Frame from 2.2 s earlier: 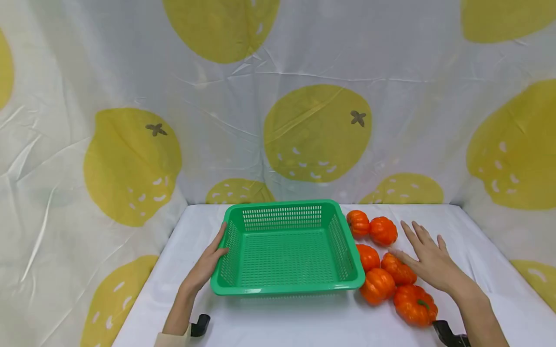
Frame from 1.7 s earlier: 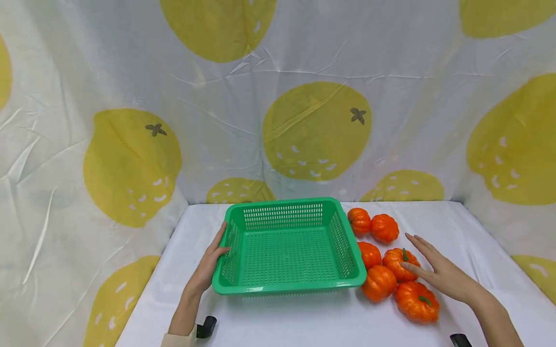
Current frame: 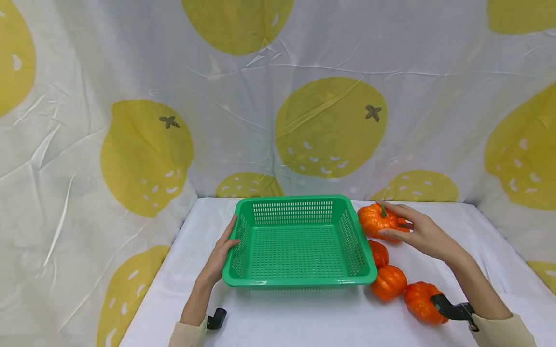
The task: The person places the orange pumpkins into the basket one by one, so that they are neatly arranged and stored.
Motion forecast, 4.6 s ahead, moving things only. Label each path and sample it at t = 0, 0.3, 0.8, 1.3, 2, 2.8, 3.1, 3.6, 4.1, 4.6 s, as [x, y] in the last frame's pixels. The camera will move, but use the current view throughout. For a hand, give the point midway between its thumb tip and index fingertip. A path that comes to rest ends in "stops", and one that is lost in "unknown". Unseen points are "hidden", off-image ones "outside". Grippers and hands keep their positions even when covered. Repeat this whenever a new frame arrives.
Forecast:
small orange pumpkin: [377, 221] [349, 213] [303, 211] [273, 220] [263, 233] stops
right hand: [387, 219] [356, 209] [308, 208] [277, 217] [266, 230] [269, 229] [267, 228] [266, 227] [273, 220] [293, 214]

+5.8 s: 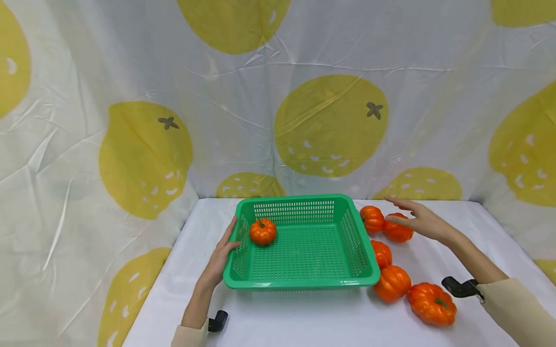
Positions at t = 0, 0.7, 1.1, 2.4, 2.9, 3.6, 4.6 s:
small orange pumpkin: [398, 227] [397, 228] [399, 229] [415, 236] [418, 235] [421, 241] [411, 224]
right hand: [393, 209] [397, 221] [399, 223] [422, 230] [426, 234] [435, 243] [420, 221]

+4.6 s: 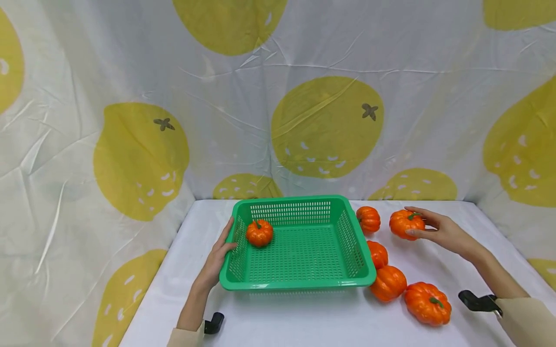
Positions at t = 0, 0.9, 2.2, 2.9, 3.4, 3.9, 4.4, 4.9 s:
small orange pumpkin: [407, 224] [342, 199] [288, 216] [288, 233] stops
right hand: [416, 221] [350, 195] [293, 214] [291, 230] [293, 231] [292, 229] [292, 228] [300, 213]

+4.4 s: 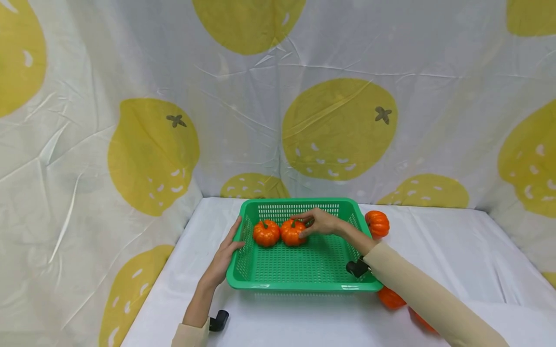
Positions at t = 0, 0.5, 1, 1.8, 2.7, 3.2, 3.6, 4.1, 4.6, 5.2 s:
small orange pumpkin: [376, 224] [376, 224] [376, 224] [376, 224] [378, 225] [384, 225] [385, 227] [389, 229] [392, 231] [398, 236]
right hand: [300, 229] [310, 215] [354, 202] [385, 212] [383, 220] [393, 219] [389, 226] [396, 228] [399, 230] [403, 233]

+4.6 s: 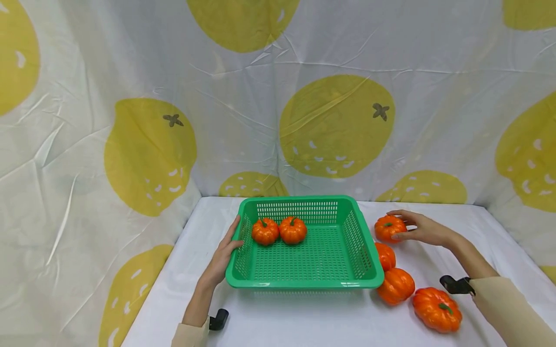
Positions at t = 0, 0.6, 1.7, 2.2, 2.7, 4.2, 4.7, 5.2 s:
small orange pumpkin: [390, 228] [396, 234] [397, 225] [383, 212] [370, 204] [336, 210] [329, 214] [326, 219]
right hand: [397, 227] [402, 231] [407, 223] [393, 209] [380, 201] [343, 207] [336, 211] [332, 217]

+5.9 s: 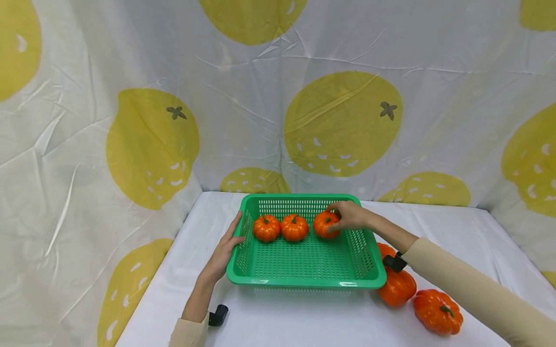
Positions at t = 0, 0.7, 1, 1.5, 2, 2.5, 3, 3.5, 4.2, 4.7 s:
right hand: [332, 222] [332, 225] [331, 226] [329, 223] [326, 223] [324, 223] [323, 223] [325, 218] [376, 214] [422, 247]

